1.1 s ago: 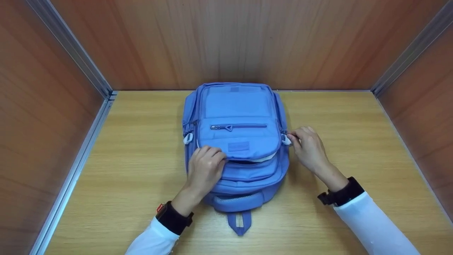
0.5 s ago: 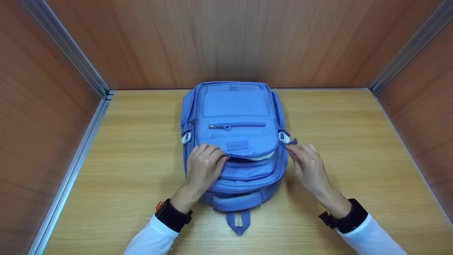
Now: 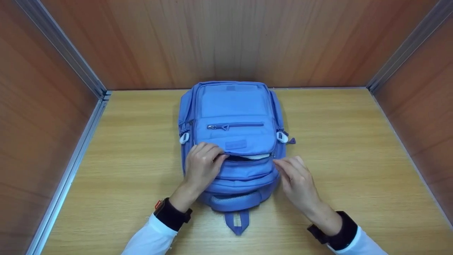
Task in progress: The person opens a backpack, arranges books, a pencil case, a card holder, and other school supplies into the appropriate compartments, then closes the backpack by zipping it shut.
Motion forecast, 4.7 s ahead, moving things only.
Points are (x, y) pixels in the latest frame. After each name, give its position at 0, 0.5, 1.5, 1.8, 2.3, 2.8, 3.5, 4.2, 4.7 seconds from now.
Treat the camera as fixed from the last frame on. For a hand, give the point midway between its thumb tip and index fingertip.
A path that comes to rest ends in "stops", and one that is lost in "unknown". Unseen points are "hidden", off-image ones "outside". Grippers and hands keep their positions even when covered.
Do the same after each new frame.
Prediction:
left hand: (223, 153) (223, 153) (244, 172) (248, 174) (246, 177) (236, 170) (201, 170) (179, 153) (179, 130)
right hand: (272, 163) (242, 172) (244, 170) (249, 172) (248, 167) (248, 161) (252, 162) stops

